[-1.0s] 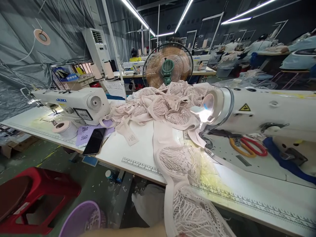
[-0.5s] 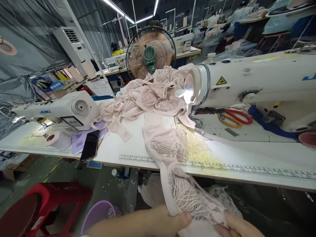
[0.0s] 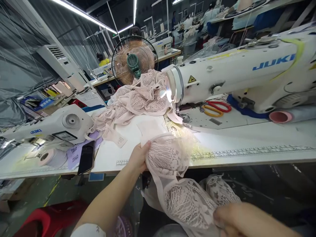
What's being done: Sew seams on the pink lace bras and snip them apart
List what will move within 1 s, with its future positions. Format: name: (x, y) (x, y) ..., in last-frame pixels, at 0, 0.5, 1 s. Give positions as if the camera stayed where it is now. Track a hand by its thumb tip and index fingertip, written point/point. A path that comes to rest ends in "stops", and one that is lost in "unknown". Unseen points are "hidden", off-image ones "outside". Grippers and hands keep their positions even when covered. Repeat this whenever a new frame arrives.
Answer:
pink lace bra: (173, 176) (189, 189) (195, 194)
left hand: (152, 139)/(154, 142) (173, 164)/(175, 161) (182, 162)/(184, 162)
right hand: (218, 226)/(229, 232) (183, 155)/(185, 161) (180, 155)/(189, 161)

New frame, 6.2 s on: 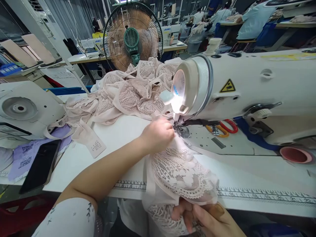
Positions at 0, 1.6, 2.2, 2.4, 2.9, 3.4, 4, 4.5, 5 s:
pink lace bra: (175, 188) (162, 168) (151, 163) (152, 165) (155, 169) (153, 164) (152, 156) (153, 154) (161, 151)
wooden-handled awl: (213, 211) (185, 184) (187, 184) (195, 181) (208, 176) (193, 163) (188, 158) (216, 204) (190, 189)
left hand: (174, 135)/(171, 137) (182, 152)/(171, 140) (167, 143)/(174, 140) (166, 154)/(175, 157) (171, 160)/(177, 159) (173, 148)/(177, 147) (169, 137)/(173, 136) (167, 135)/(169, 134) (174, 130)/(165, 132)
right hand: (191, 203)/(175, 212) (171, 170)/(166, 175) (185, 169)/(170, 161) (214, 172)/(201, 162) (211, 170)/(188, 158) (199, 157)/(186, 150) (196, 159)/(185, 149) (206, 191)/(203, 194) (183, 187)/(179, 159)

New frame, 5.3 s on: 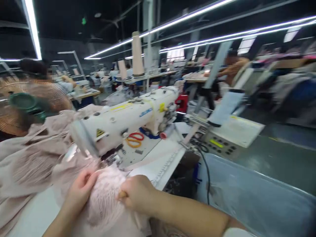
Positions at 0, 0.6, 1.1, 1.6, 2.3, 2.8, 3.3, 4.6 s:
pink lace bra: (101, 194) (114, 204) (114, 205) (116, 214) (117, 210) (113, 207) (112, 189) (102, 174)
wooden-handled awl: (122, 195) (134, 192) (138, 196) (137, 195) (135, 188) (131, 183) (133, 183) (124, 182)
left hand: (100, 172)/(95, 178) (109, 184)/(111, 183) (113, 189)/(114, 185) (125, 191)/(116, 179) (125, 186)/(117, 175) (121, 185)/(116, 173) (118, 208)/(108, 176) (93, 188)/(91, 169)
right hand: (118, 200)/(126, 200) (134, 191)/(125, 185) (136, 194)/(127, 188) (139, 193)/(128, 184) (138, 187)/(125, 180) (133, 183)/(123, 177) (134, 183)/(125, 184) (128, 182)/(117, 176)

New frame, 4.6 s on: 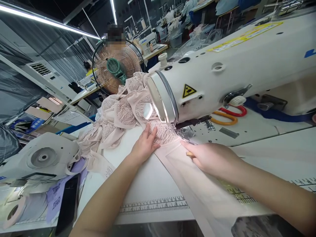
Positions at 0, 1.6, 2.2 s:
pink lace bra: (165, 137) (157, 124) (153, 120)
wooden-handled awl: (190, 154) (231, 188) (229, 185)
left hand: (157, 145)/(155, 128) (180, 156)/(172, 135) (201, 195)/(201, 172)
right hand: (196, 156)/(181, 144) (220, 179)/(211, 181) (226, 180)/(214, 180)

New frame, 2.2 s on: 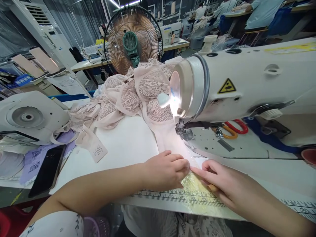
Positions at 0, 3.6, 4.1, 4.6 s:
pink lace bra: (158, 112) (145, 100) (153, 94) (133, 121)
left hand: (185, 191)/(190, 171) (114, 101)/(118, 97) (126, 84)/(125, 87) (93, 78)/(96, 70)
right hand: (210, 182)/(198, 181) (193, 188)/(205, 201) unknown

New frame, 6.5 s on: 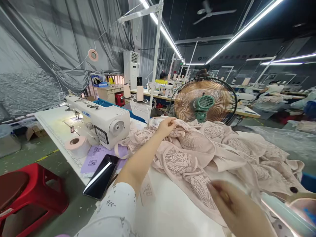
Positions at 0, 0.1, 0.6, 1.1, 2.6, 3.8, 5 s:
pink lace bra: (192, 140) (193, 139) (185, 137) stops
left hand: (176, 124)/(177, 119) (176, 126)/(177, 121) (179, 130)/(178, 130) (179, 130)/(179, 130) (179, 132)/(180, 131) stops

